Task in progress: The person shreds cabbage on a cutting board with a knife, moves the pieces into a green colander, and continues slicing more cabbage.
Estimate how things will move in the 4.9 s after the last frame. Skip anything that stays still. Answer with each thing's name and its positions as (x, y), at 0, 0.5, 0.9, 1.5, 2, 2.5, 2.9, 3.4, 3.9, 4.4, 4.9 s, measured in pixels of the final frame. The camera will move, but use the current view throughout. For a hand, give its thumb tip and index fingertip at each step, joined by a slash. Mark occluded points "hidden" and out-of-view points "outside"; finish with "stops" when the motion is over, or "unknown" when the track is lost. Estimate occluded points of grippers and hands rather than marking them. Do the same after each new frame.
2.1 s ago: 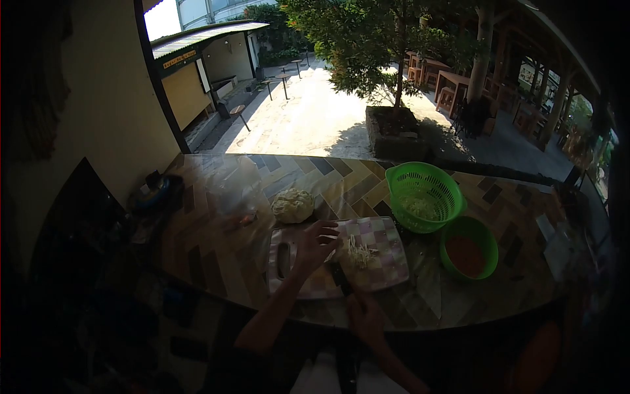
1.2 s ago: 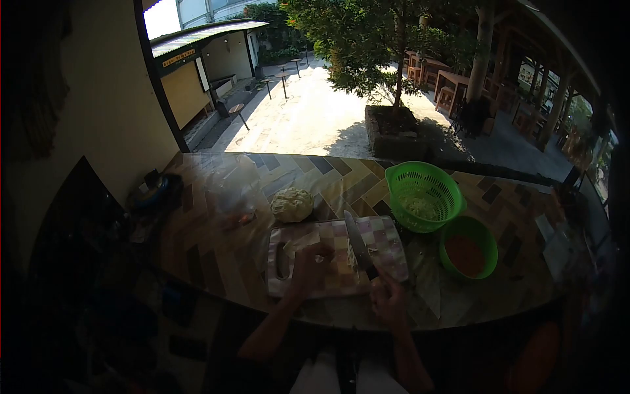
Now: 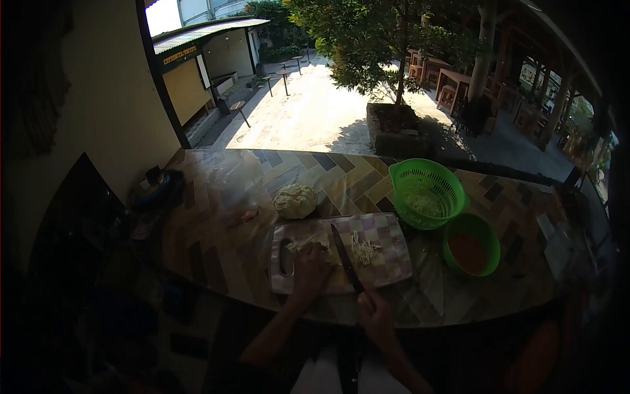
left hand: (334, 265)/(326, 250) (340, 264)/(335, 256) (345, 266)/(341, 262) (347, 269)/(345, 265) (349, 268)/(343, 267) (348, 269)/(343, 267) (345, 268)/(343, 266) (343, 270)/(342, 267) stops
right hand: (360, 300)/(363, 280) (355, 308)/(357, 284) (356, 306)/(360, 282) (356, 306)/(360, 284) (356, 301)/(362, 277) (353, 293)/(359, 269) (355, 296)/(361, 274) (353, 291)/(359, 268) (349, 291)/(352, 269) stops

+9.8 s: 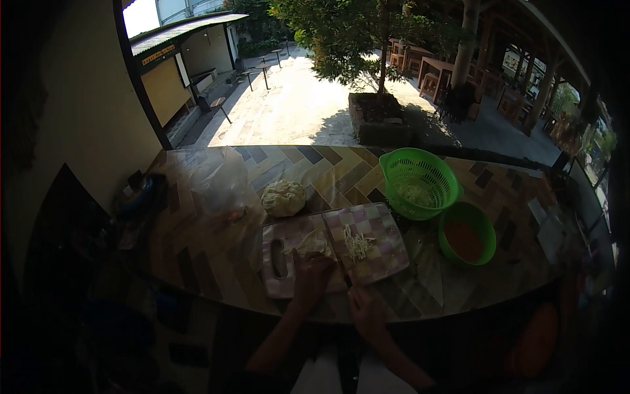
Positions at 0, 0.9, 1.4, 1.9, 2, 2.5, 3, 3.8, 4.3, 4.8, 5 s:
left hand: (333, 267)/(334, 265) (332, 267)/(333, 264) (330, 264)/(330, 258) (330, 265)/(329, 262) (330, 266)/(329, 262) (328, 264)/(328, 254) (326, 265)/(326, 258) (326, 260)/(324, 242) stops
right hand: (349, 296)/(352, 272) (345, 299)/(348, 273) (346, 294)/(350, 271) (341, 296)/(343, 272) (341, 290)/(344, 268) (344, 297)/(346, 271) (346, 284)/(347, 259) (344, 299)/(345, 274) (350, 289)/(350, 264) (342, 294)/(344, 270) (340, 294)/(341, 270)

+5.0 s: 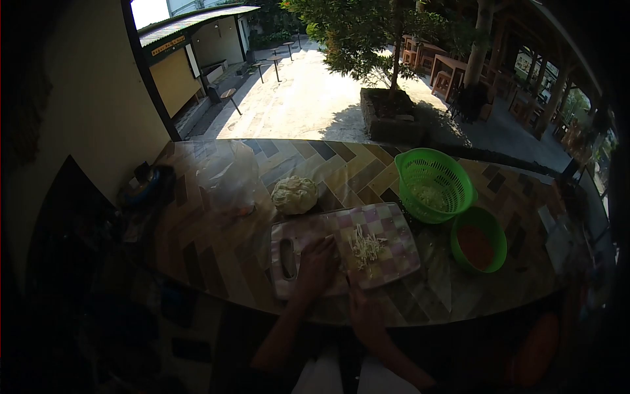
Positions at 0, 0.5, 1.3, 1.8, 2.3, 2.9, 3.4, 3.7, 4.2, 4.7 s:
right hand: (350, 297)/(352, 272) (356, 282)/(357, 260) (352, 286)/(355, 262) (355, 295)/(358, 270) (355, 294)/(357, 272) (358, 291)/(362, 266) (351, 292)/(353, 266) (357, 289)/(359, 265) (351, 296)/(354, 271) (359, 288)/(359, 264)

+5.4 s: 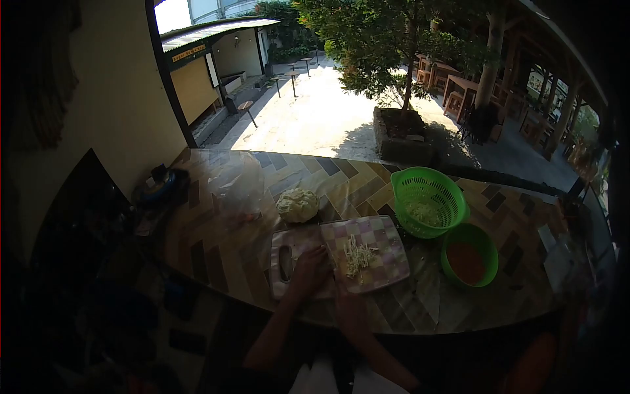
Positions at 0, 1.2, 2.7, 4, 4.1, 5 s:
kitchen knife with black handle: (331, 262) (340, 264) (339, 253) (348, 259) (345, 265) (344, 265)
left hand: (329, 270)/(328, 251) (335, 267)/(333, 250) (336, 269)/(332, 251) (336, 270)/(331, 256) (336, 269)/(331, 255) (341, 277)/(330, 254)
right hand: (337, 293)/(338, 272) (347, 300)/(350, 279) (349, 291)/(353, 269) (359, 296)/(362, 273) (355, 300)/(358, 278) (355, 301)/(356, 280)

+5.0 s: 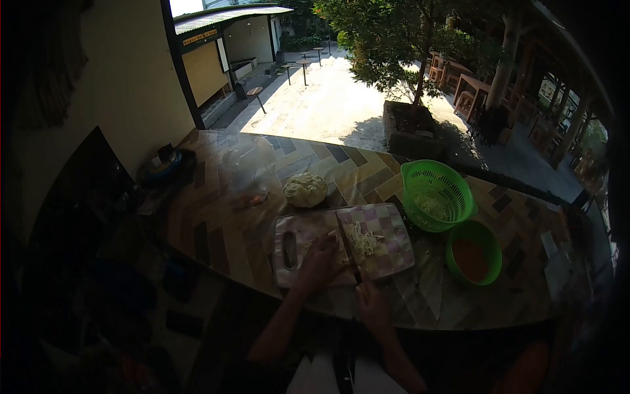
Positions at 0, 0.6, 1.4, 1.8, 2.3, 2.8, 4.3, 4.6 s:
right hand: (358, 290)/(361, 269) (358, 282)/(362, 260) (348, 281)/(350, 258) (353, 286)/(358, 265) (351, 282)/(354, 261) (352, 288)/(357, 265) (349, 285)/(357, 275) (350, 285)/(358, 275)

